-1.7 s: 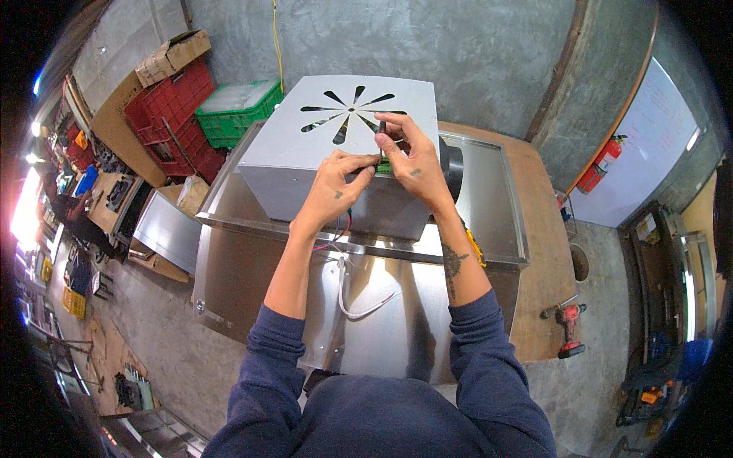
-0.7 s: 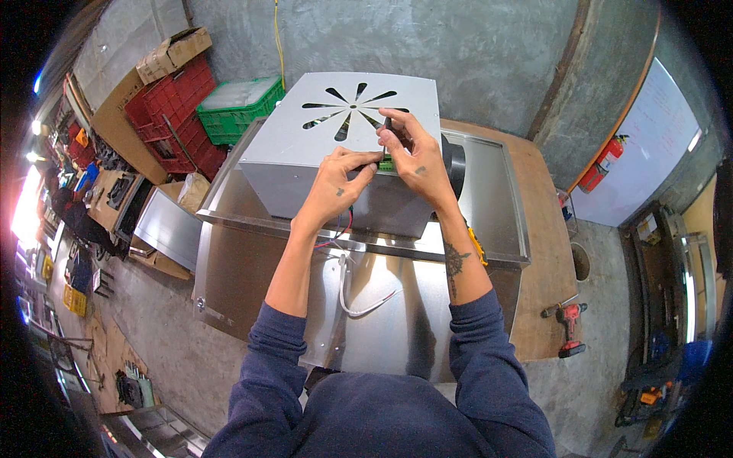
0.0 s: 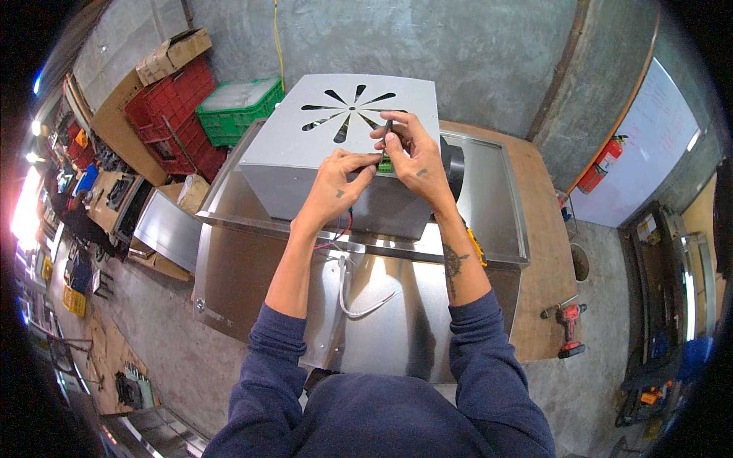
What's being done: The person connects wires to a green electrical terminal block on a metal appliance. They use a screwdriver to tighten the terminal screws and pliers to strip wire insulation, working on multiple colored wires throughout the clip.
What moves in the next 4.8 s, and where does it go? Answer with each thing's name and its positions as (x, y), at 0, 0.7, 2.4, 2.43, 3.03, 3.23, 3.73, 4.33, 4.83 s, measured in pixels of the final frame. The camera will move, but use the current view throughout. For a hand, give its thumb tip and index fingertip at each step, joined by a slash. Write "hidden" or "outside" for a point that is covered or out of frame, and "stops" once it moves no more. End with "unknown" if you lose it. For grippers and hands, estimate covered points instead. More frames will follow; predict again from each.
green terminal block: (385, 166) (382, 161) (378, 162) (378, 162) (378, 162) (376, 152) (392, 220) (364, 282) (367, 282)
small black and orange screwdriver: (387, 134) (409, 126) (512, 242) (511, 241) (503, 238) stops
gray-white sheathed cable: (347, 313) (347, 313) (347, 313) (347, 313) (349, 299) (347, 300) (328, 275) (336, 283) (338, 286)
left hand: (372, 172)/(378, 158) (380, 168)/(378, 153) (330, 151)/(337, 142) (319, 153)/(326, 143) (361, 318)/(373, 299) (366, 316)/(370, 305) (326, 275)/(334, 272) (334, 286)/(345, 282) (335, 287)/(347, 290)
right hand: (381, 136)/(380, 112) (406, 125)/(410, 105) (505, 237)/(515, 231) (505, 239)/(516, 232) (402, 172)/(404, 153) (376, 161)/(382, 142) (397, 212)/(381, 213) (341, 275)/(340, 277) (346, 275)/(344, 274)

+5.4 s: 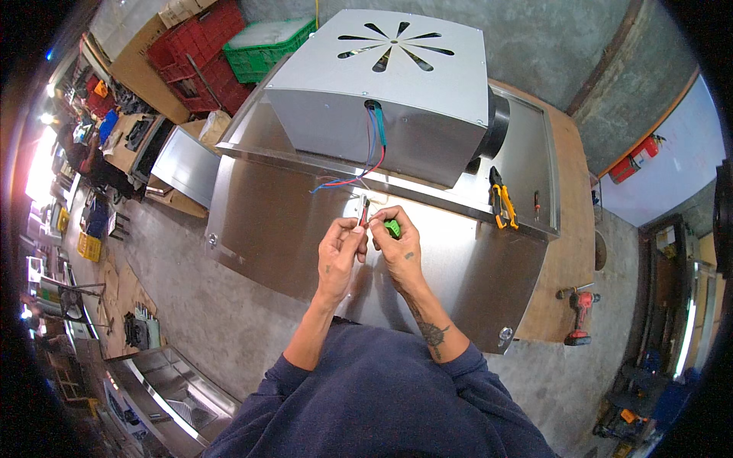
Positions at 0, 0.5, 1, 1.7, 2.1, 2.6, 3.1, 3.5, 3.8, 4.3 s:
gray-white sheathed cable: (361, 224) (357, 223) (349, 230) (351, 236) (352, 237) (353, 237) (353, 238) (354, 239) (354, 238) (359, 229)
left hand: (358, 228)/(362, 225) (366, 230)/(365, 225) (370, 234)/(369, 230) (375, 240)/(375, 238) (375, 240)/(375, 238) (379, 241)/(376, 233) (377, 241)/(374, 233) (376, 241)/(373, 233) (376, 238)/(375, 230) (373, 235)/(372, 227)
right hand: (370, 220)/(372, 219) (376, 225)/(379, 225) (392, 233)/(390, 216) (392, 236)/(390, 218) stops

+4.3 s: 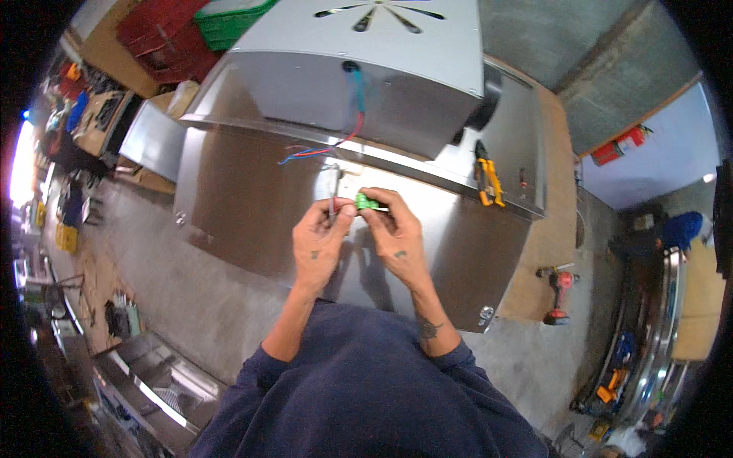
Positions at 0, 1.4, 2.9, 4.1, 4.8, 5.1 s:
green terminal block: (365, 203) (363, 212) (387, 208) (376, 216) stops
small black and orange screwdriver: (523, 181) (391, 192) (424, 204) (395, 223) (399, 223) (402, 220)
left hand: (348, 211)/(346, 201) (355, 221)/(354, 202) (382, 218)/(381, 196) (370, 229)/(368, 206) stops
right hand: (362, 212)/(362, 192) (383, 203)/(399, 167) (404, 208)/(407, 201) (399, 224)/(411, 219) (404, 229)/(409, 218) (397, 229)/(410, 219)

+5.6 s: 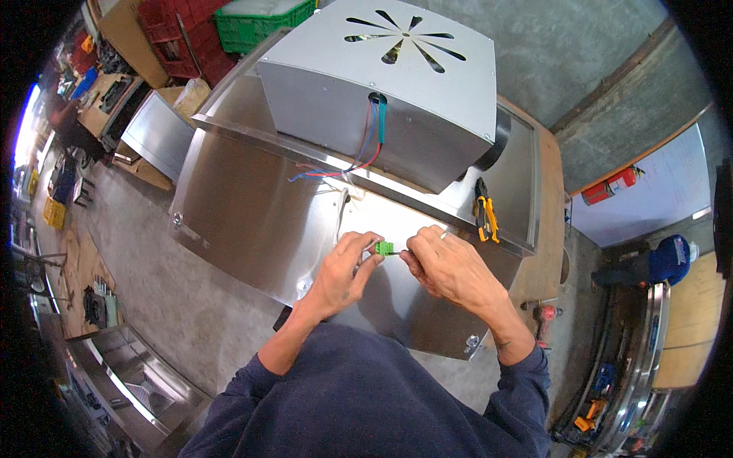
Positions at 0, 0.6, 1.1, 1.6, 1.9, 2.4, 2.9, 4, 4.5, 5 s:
green terminal block: (384, 248) (384, 249) (380, 245) (376, 246) (375, 247) (375, 250) (370, 239) (377, 240) (378, 235) (379, 231)
small black and orange screwdriver: (407, 253) (401, 255) (401, 252) (405, 252) (396, 254) (404, 256) (386, 232) (395, 237) (394, 231) (404, 236)
left hand: (380, 259)/(380, 238) (378, 262)/(378, 238) (374, 258)/(375, 237) (370, 257)/(372, 237) (371, 260)/(372, 239) (374, 260)/(373, 240) (366, 252)/(363, 232) (353, 240)/(350, 228) (347, 238)/(356, 234) (365, 241)/(368, 238)
right hand: (403, 262)/(418, 252) (405, 260)/(417, 254) (401, 255)/(414, 252) (401, 258)/(412, 251) (398, 261)/(412, 255) (400, 255)/(415, 263) (383, 237)/(377, 221) (383, 239)/(383, 227) (385, 233)/(382, 223) (375, 232)/(385, 217)

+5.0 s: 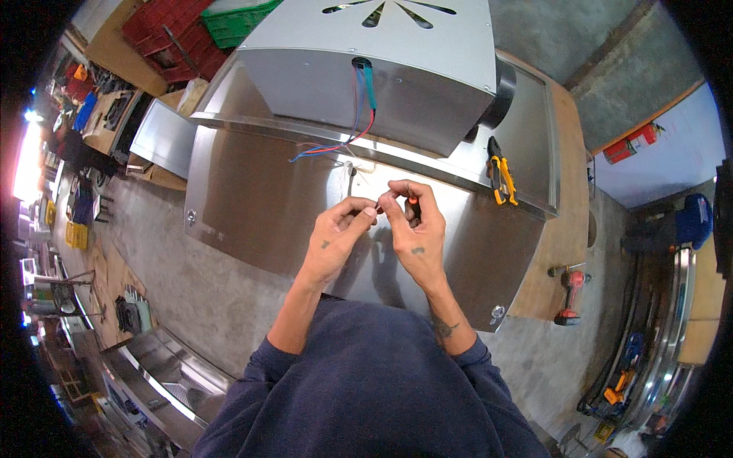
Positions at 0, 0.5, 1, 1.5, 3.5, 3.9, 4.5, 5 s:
small black and orange screwdriver: (412, 204) (421, 212) (406, 201) (414, 201) (415, 209) (419, 206) (425, 203) (412, 224)
gray-white sheathed cable: (348, 198) (350, 193) (348, 191) (344, 220) (345, 203) (345, 197) (341, 194) (338, 194)
left hand: (372, 212)/(377, 209) (371, 214)/(373, 205) (372, 211)/(369, 201) (362, 218)/(361, 206) (378, 220)/(373, 214) (382, 214)/(376, 202) (383, 220)/(376, 197) (384, 224)/(378, 198)
right hand: (381, 202)/(391, 185) (387, 207)/(403, 188) (394, 198)/(388, 193) (396, 199)/(395, 196) (392, 203)/(393, 197) (393, 199)/(397, 193) (424, 203)/(412, 193) (411, 232)/(410, 212)

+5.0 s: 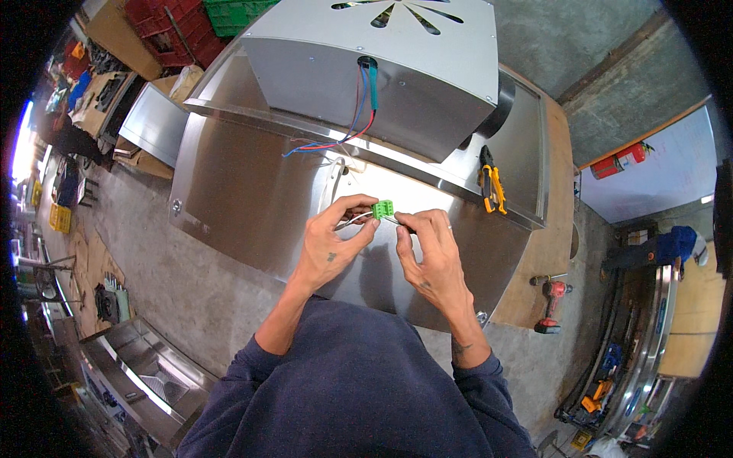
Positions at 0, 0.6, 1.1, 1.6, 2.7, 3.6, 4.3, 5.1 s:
gray-white sheathed cable: (330, 192) (327, 195) (322, 204) (314, 204) stops
right hand: (402, 235)/(403, 215) (402, 240)/(397, 217) (407, 244)/(402, 224) (396, 234)/(400, 221) (396, 229)/(403, 216) (399, 226)/(405, 214) (390, 229)/(409, 229) (394, 225)/(415, 233)

